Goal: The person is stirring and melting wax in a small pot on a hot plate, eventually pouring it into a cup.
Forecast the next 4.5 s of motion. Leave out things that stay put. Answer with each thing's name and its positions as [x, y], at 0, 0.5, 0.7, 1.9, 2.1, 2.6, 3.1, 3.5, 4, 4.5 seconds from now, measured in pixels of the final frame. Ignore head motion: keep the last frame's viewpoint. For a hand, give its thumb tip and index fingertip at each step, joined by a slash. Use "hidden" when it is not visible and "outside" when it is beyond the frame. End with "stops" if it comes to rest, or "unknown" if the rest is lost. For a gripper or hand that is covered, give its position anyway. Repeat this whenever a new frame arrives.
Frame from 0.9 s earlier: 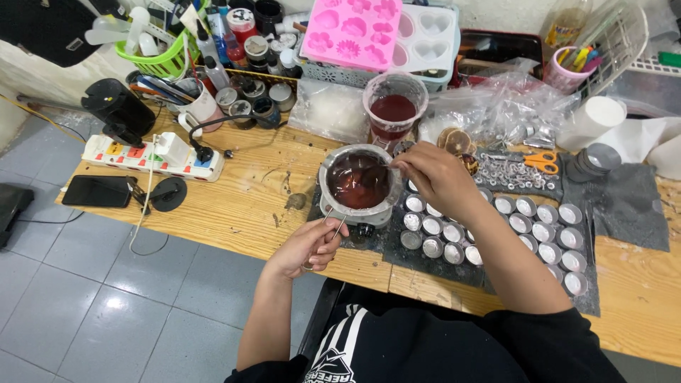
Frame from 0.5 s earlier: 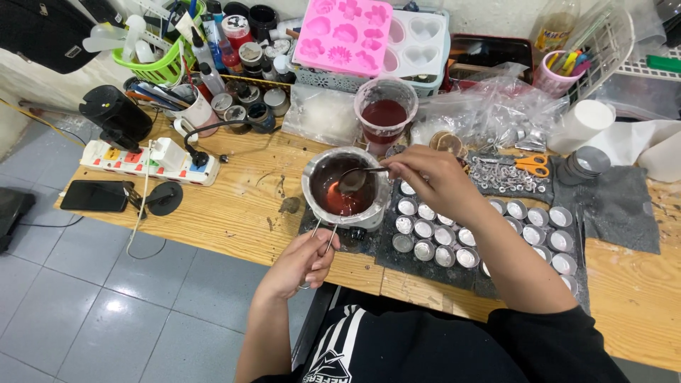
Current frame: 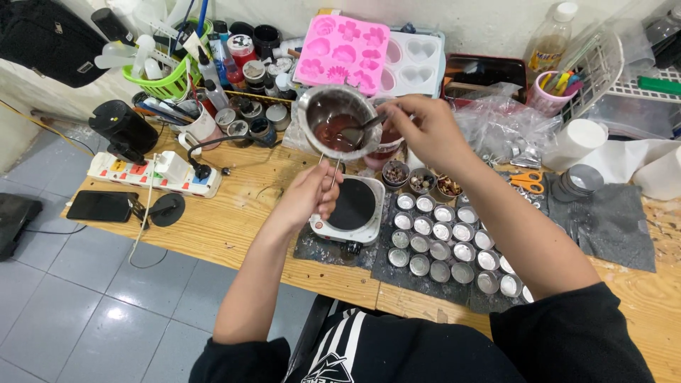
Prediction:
small steel pot with wire handle: [338, 122] [349, 87] [357, 86] [353, 82] [374, 85] [378, 91] [339, 118] [338, 182] [345, 196] [343, 195]
metal spoon: [369, 124] [408, 88] [415, 88] [418, 105] [409, 107] [403, 125] [421, 123] [395, 179] [392, 195] [389, 196]
left hand: [325, 160]/[339, 182] [346, 129]/[351, 152] [354, 132]/[350, 147] [346, 129]/[341, 142] [357, 139]/[345, 147] [354, 141]/[341, 148] [318, 164]/[331, 185] [314, 222]/[331, 243] [320, 230]/[337, 251] [330, 246]/[322, 232]
right hand: [388, 117]/[377, 113] [429, 82]/[419, 79] [436, 84]/[426, 81] [442, 105]/[434, 100] [426, 125]/[417, 112] [431, 150]/[415, 132] [471, 131]/[457, 124] [438, 183]/[425, 174] [432, 199]/[419, 190] [425, 223]/[412, 208]

